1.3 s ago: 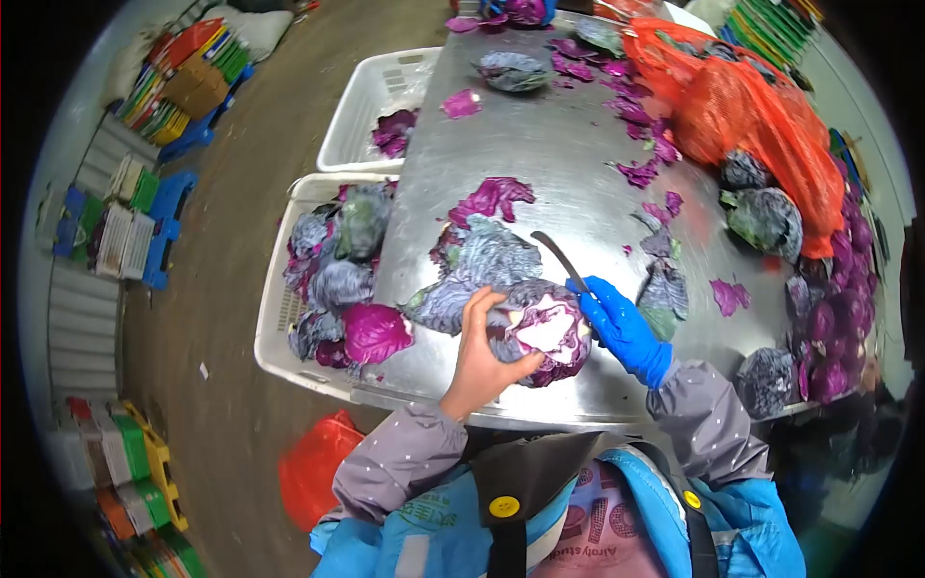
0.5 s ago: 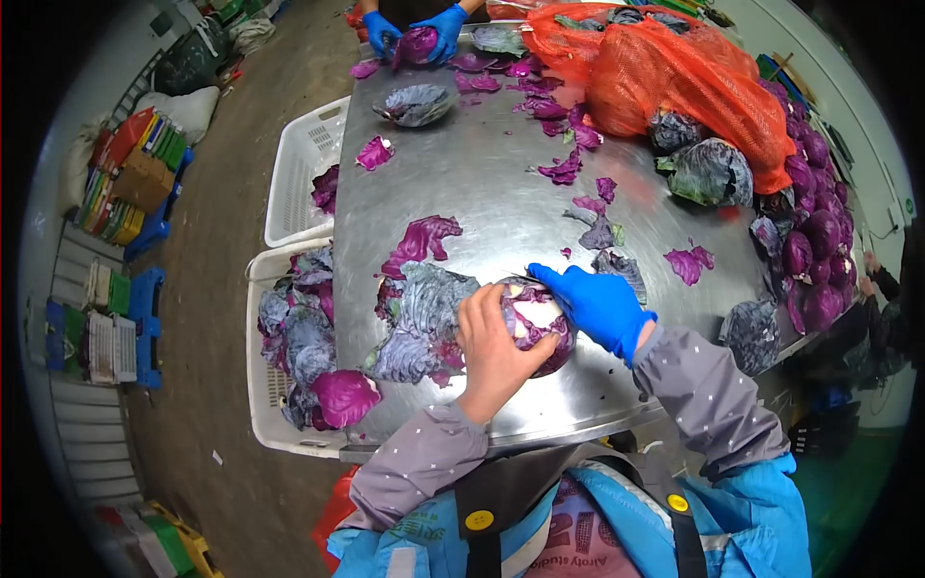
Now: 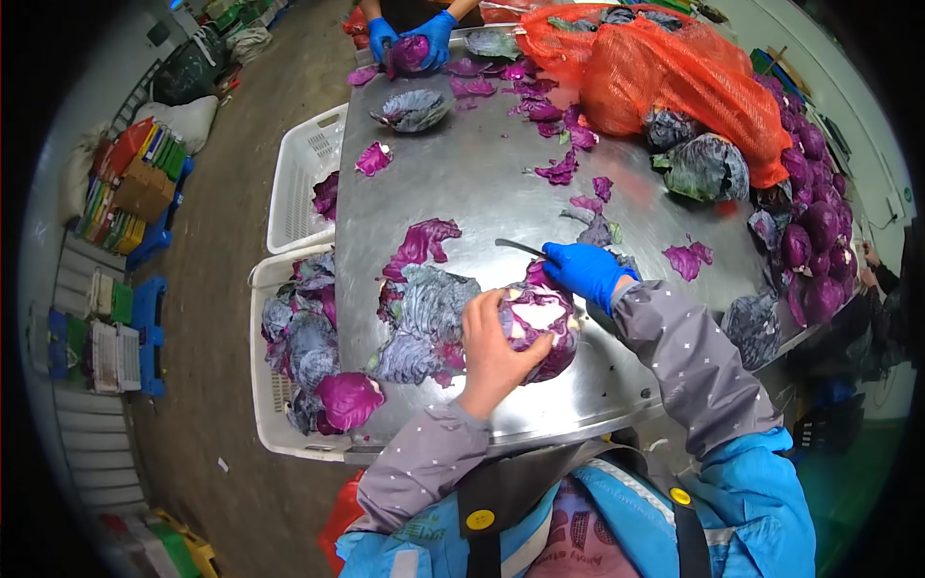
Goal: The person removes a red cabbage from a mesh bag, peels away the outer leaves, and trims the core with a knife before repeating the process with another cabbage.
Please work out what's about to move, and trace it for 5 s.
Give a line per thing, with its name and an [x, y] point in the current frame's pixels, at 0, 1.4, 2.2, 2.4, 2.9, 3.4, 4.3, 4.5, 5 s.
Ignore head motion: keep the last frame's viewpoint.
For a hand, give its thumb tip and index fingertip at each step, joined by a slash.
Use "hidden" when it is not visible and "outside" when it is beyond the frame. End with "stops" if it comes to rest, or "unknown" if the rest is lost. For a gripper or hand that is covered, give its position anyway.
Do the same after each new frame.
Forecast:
curved knife: [538, 253] [564, 269] [579, 293] [587, 312] [598, 279] [621, 302] [583, 274] [596, 293] [605, 284]
large red cabbage: [535, 331] [558, 340] [567, 343] [568, 336] [570, 340] [553, 331] [547, 345] [539, 331] [567, 323]
left hand: [542, 341]/[500, 295] [564, 380]/[533, 315] [576, 375]/[542, 311] [584, 366]/[548, 302] [570, 361]/[548, 291] [565, 363]/[514, 306] [536, 394]/[522, 319] [526, 362]/[504, 286] [580, 358]/[558, 294]
right hand: [547, 271]/[547, 259] [569, 281]/[563, 267] [590, 314]/[578, 290] [601, 332]/[586, 299] [594, 315]/[593, 289] [621, 329]/[620, 305] [588, 292]/[591, 277] [599, 318]/[597, 308] [624, 314]/[618, 279]

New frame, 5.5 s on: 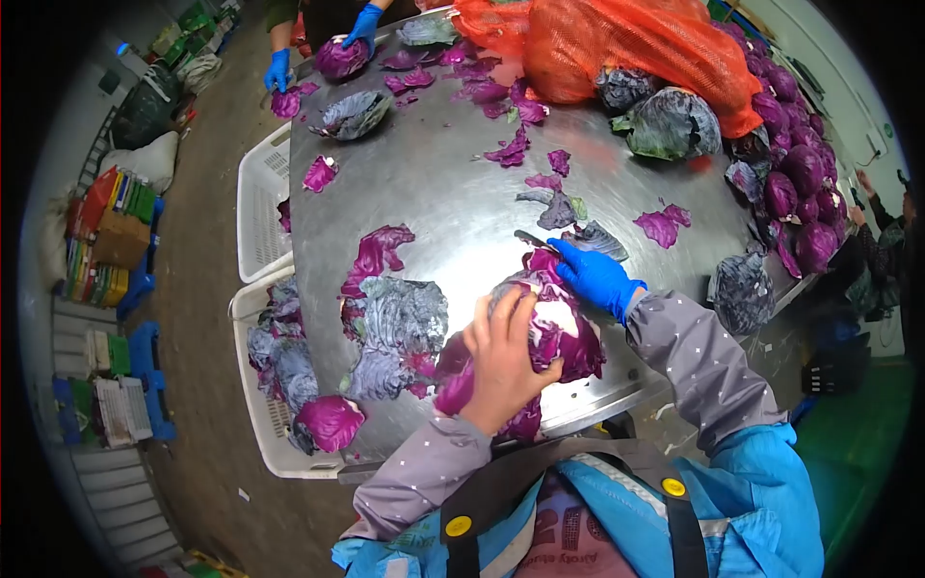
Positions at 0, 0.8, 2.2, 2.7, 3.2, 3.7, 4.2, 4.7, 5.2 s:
curved knife: [549, 247] [591, 272] [546, 234] [599, 313] [519, 310] [519, 265] [534, 261] [584, 315] [494, 314]
large red cabbage: [535, 324] [514, 342] [536, 328] [496, 323] [501, 335] [506, 344] [470, 328] [459, 335] [475, 335]
left hand: [547, 357]/[526, 293] [532, 376]/[486, 306] [564, 358]/[532, 298] [526, 349]/[464, 291] [527, 359]/[477, 302] [524, 375]/[489, 312] [467, 358]/[434, 294] [486, 356]/[419, 311] [508, 358]/[449, 298]
right hand: [559, 266]/[550, 239] [593, 309]/[594, 280] [551, 257]/[555, 243] [586, 340]/[595, 332] [550, 336]/[523, 301] [510, 294]/[509, 260] [534, 298]/[541, 279] [568, 348]/[573, 323] [529, 352]/[506, 307]

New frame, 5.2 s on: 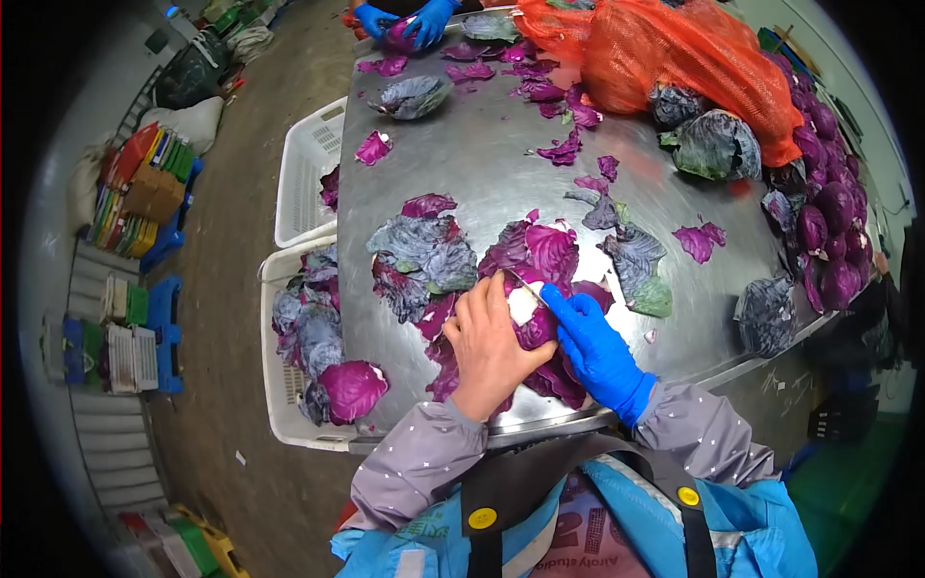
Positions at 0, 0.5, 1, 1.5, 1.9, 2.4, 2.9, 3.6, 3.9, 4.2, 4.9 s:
curved knife: [538, 296] [535, 262] [597, 257] [584, 328] [609, 283] [590, 325] [586, 331] [596, 302] [528, 290] [534, 268] hidden
large red cabbage: [516, 315] [523, 296] [515, 333] [507, 341] [513, 341] [515, 336] [511, 338] [514, 337] [517, 340] [524, 340] [518, 330]
left hand: [544, 343]/[496, 275] [560, 319]/[511, 262] [531, 370]/[487, 309] [536, 358]/[488, 306] [541, 363]/[504, 305] [539, 361]/[505, 300] [535, 361]/[505, 300] [538, 363]/[509, 302] [542, 364]/[513, 304] [547, 372]/[521, 312] [546, 374]/[550, 299]
right hand: [566, 339]/[551, 291] [565, 289]/[541, 253] [588, 274]/[584, 266] [598, 341]/[603, 330] [608, 291]/[615, 284] [609, 334]/[616, 325] [609, 332]/[614, 324] [604, 314]/[615, 305] [536, 322]/[530, 277] [532, 284]/[520, 267] [539, 277]/[538, 249]

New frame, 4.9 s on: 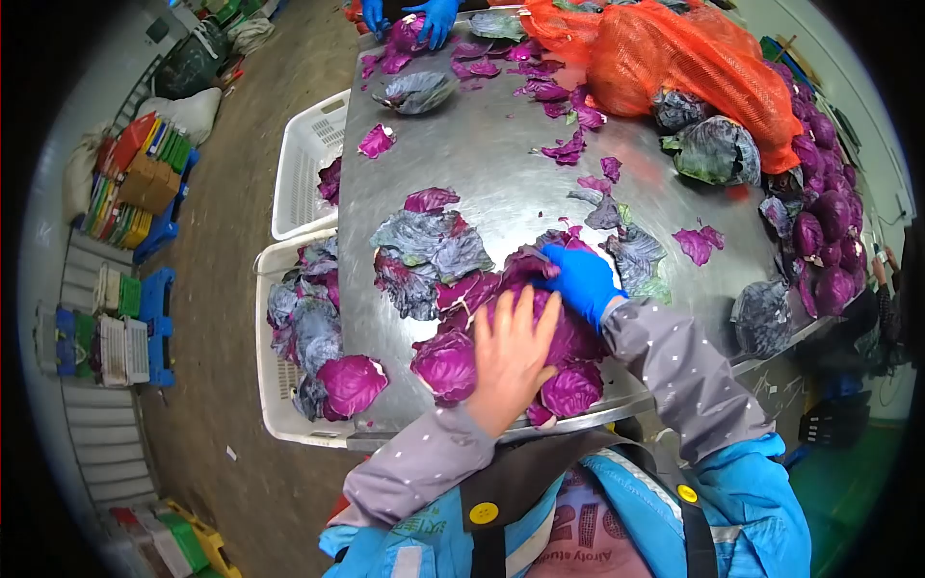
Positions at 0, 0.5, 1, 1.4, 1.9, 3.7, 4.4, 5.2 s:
curved knife: hidden hidden hidden hidden [481, 348] [471, 515] [673, 339] [739, 417]
large red cabbage: [523, 327] [487, 341] [397, 346] [419, 351] [451, 357] [447, 346] [611, 333] [741, 343]
left hand: [550, 370]/[557, 296] [502, 384]/[515, 318] [380, 356]/[360, 324] [359, 362]/[408, 332] [430, 356]/[412, 327] [476, 373]/[474, 344] [592, 350]/[561, 280] [675, 353]/[671, 315]
right hand: [543, 275]/[542, 247] [523, 295]/[520, 273] [529, 287]/[524, 263] [461, 351]/[450, 276] [492, 343]/[482, 300] [471, 461]/[428, 431] [659, 364]/[642, 311] [778, 352]/[752, 325]

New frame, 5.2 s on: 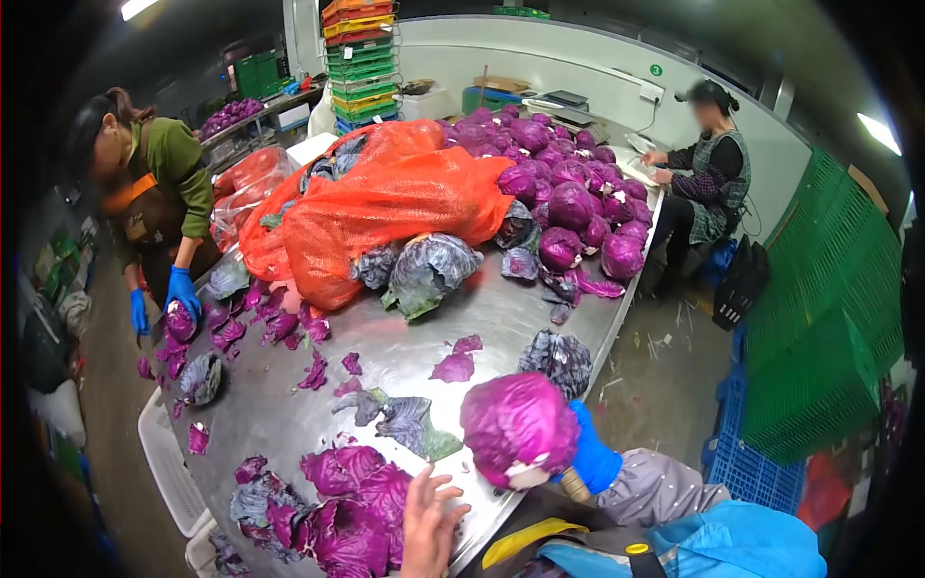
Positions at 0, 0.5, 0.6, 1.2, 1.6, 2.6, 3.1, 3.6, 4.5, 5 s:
curved knife: [569, 474] [640, 251] [634, 230] [593, 208] [557, 331] [470, 409] [416, 418] [407, 435] [438, 410] [431, 416]
large red cabbage: [519, 428] [623, 213] [619, 198] hidden hidden hidden hidden hidden hidden hidden
small red cabbage with gray leaves: [556, 363] [556, 363] [556, 363] [556, 363] [556, 363] [424, 436] [395, 454] [374, 458] [397, 436] [388, 435]
pile of purple cabbage leaves: [354, 509] [354, 509] [354, 509] [354, 509] [325, 546] outside stops
pile of gray outer leaves: [269, 512] [269, 512] [269, 512] [269, 512] [253, 509] [225, 566] stops
gray-green cabbage leaf: [418, 428] [418, 428] [418, 428] [418, 428] [376, 458] [263, 548] stops
left hand: [438, 501]/[427, 469] [512, 421]/[503, 418] [516, 419]/[500, 421] [494, 427]/[468, 412] [386, 496]/[374, 481] [390, 453]/[386, 438] [428, 472]/[362, 447] [389, 466]/[337, 456] [438, 434]/[378, 428] [424, 432]/[361, 433]
right hand: [563, 400]/[517, 407] [654, 210]/[628, 208] [649, 195]/[630, 194] [586, 180]/[574, 180] [559, 341]/[550, 343] [450, 424]/[440, 397] [405, 439]/[404, 416] [432, 448]/[414, 432] [456, 423]/[454, 414] [441, 422]/[439, 411]

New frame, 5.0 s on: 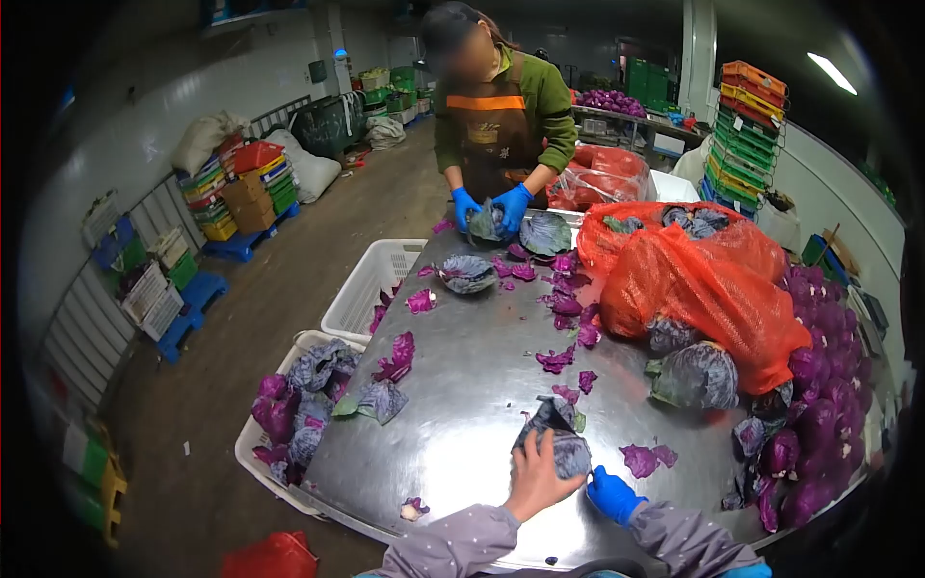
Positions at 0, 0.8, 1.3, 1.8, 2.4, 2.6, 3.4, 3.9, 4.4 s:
curved knife: [590, 471] [579, 471] [568, 471] [580, 429] [547, 482] [549, 475] [542, 451] [583, 446] [612, 457]
small red cabbage with gray leaves: [559, 452] [543, 473] [543, 477] [527, 500] [508, 491] [512, 486] [555, 487] [551, 477] [552, 466]
cabbage stem end with gray leaves: hidden hidden hidden [541, 414] [575, 347] stops
left hand: [580, 476]/[547, 431] [542, 484]/[516, 444] [561, 494]/[536, 451] [530, 527]/[512, 478] [502, 501]/[478, 467] [525, 507]/[492, 460] [542, 507]/[529, 461] [495, 482]/[475, 446] [554, 492]/[534, 442]
right hand: [590, 482]/[597, 474] [582, 489]/[587, 483] [582, 488]/[581, 482] [594, 439]/[596, 436] [550, 501]/[547, 475] [557, 496]/[556, 467] [547, 458]/[544, 445] [567, 467]/[568, 461] [603, 473]/[605, 472]

